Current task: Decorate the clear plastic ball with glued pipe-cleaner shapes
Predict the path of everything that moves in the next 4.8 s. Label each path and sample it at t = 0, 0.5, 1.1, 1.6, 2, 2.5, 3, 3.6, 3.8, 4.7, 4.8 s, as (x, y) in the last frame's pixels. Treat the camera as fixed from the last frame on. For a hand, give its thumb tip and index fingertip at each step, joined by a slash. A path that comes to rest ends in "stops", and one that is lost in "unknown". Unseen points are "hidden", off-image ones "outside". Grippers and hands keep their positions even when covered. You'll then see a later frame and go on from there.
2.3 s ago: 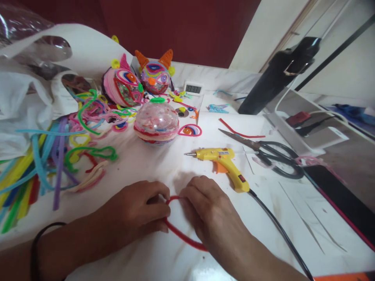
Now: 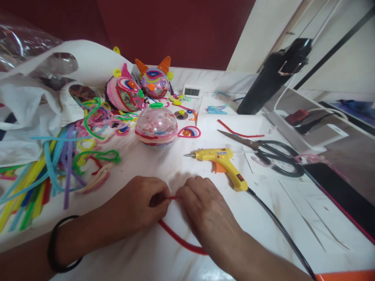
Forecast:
left hand: (164, 201)/(166, 208) (165, 202)/(167, 210) (169, 200)/(169, 209) (167, 200)/(168, 210) (168, 200)/(173, 204) (169, 200)/(172, 206) (166, 200)/(173, 210) (164, 198)/(175, 208) (163, 197)/(172, 207) (160, 198)/(172, 210) (160, 198)/(171, 211)
right hand: (184, 197)/(178, 205) (183, 199)/(179, 208) (183, 201)/(179, 209) (184, 201)/(180, 208) (187, 199)/(186, 209) (188, 198)/(185, 206) (188, 199)/(182, 212) (193, 203)/(188, 211) (193, 201)/(191, 211) (188, 204)/(185, 213) (186, 206)/(185, 214)

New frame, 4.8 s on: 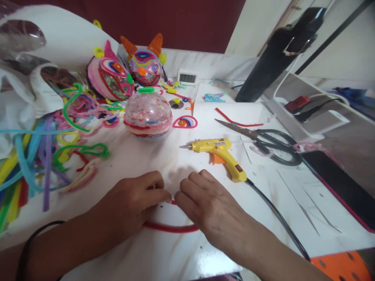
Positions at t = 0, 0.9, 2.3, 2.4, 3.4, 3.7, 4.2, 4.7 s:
red pipe-cleaner loop: (172, 229) (172, 232) (171, 240) (171, 240) (171, 242) (170, 241) (174, 243) (176, 247)
left hand: (154, 193)/(166, 206) (154, 193)/(169, 204) (149, 246)/(165, 209) (148, 242)/(165, 210) (150, 231)/(170, 211) (151, 233)/(168, 213) (172, 207)/(172, 213) (179, 202)/(172, 210)
right hand: (182, 200)/(181, 209) (190, 199)/(179, 212) (197, 244)/(185, 208) (198, 244)/(184, 209) (200, 229)/(191, 221) (198, 229)/(194, 226) (202, 227)/(193, 220) (192, 212)/(192, 215)

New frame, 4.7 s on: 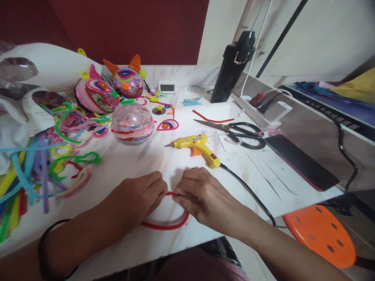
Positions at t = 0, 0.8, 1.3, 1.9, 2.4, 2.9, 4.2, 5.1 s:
left hand: (165, 191)/(161, 200) (161, 191)/(159, 200) (161, 192)/(159, 201) (161, 191)/(158, 200) (166, 191)/(163, 200) (167, 192)/(167, 198) (170, 195)/(171, 202) (170, 191)/(173, 198)
right hand: (176, 197)/(177, 200) (174, 189)/(176, 197) (172, 192)/(175, 199) (175, 198)/(174, 197) (181, 192)/(182, 199) (183, 190)/(186, 200) (183, 186)/(180, 195) (187, 184)/(183, 190)

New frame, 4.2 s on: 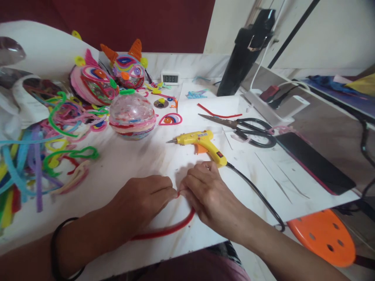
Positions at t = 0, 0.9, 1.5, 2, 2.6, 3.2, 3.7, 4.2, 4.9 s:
red pipe-cleaner loop: (165, 232) (165, 235) (150, 239) (146, 242) (145, 245) (144, 246) (144, 246) (143, 247) (139, 241)
left hand: (172, 195)/(173, 202) (172, 191)/(174, 198) (138, 200)/(132, 204) (130, 208)/(125, 217) (125, 212)/(125, 219) (124, 209)/(126, 218) (121, 209)/(124, 220) (121, 207)/(123, 220) (118, 205)/(121, 222)
right hand: (186, 186)/(182, 195) (191, 185)/(186, 190) (155, 205)/(159, 213) (145, 205)/(150, 212) (144, 202)/(148, 213) (142, 203)/(148, 213) (143, 204)/(146, 213) (140, 204)/(145, 215) (134, 202)/(142, 211)

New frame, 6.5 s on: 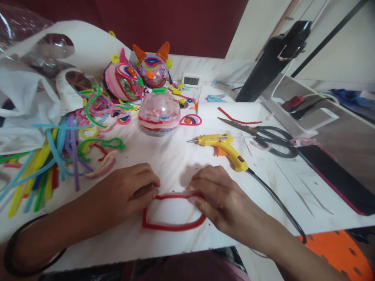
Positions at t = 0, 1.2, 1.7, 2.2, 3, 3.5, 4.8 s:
red pipe-cleaner loop: (175, 228) (173, 225) (170, 210) (177, 199) (171, 190) (174, 188) (185, 177)
left hand: (153, 187)/(156, 195) (165, 202)/(170, 199) (169, 177)/(169, 186) unknown
right hand: (191, 196)/(186, 194) (182, 190)/(180, 197) (183, 179)/(178, 185) (188, 173)/(189, 191) (184, 176)/(177, 181) (183, 185)/(176, 196) (196, 181)/(196, 200)

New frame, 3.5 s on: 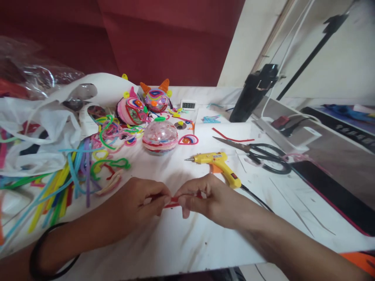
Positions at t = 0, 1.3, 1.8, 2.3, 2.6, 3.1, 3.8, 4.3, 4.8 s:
red pipe-cleaner loop: (173, 205) (182, 195) (180, 181) (180, 179) (179, 179) (178, 180) (171, 205) stops
left hand: (167, 199)/(168, 213) (172, 202)/(178, 210) (172, 192)/(177, 199) (176, 187)/(177, 195) (173, 191)/(179, 196) (166, 182)/(171, 187) (159, 191)/(161, 177) (148, 205)/(160, 185) (149, 193)/(159, 185)
right hand: (180, 202)/(174, 212) (191, 198)/(192, 216) (189, 189)/(187, 200) (191, 187)/(185, 195) (191, 193)/(182, 197) (195, 182)/(177, 183) (194, 183)/(187, 180) (188, 204)/(183, 182) (188, 201)/(184, 185)

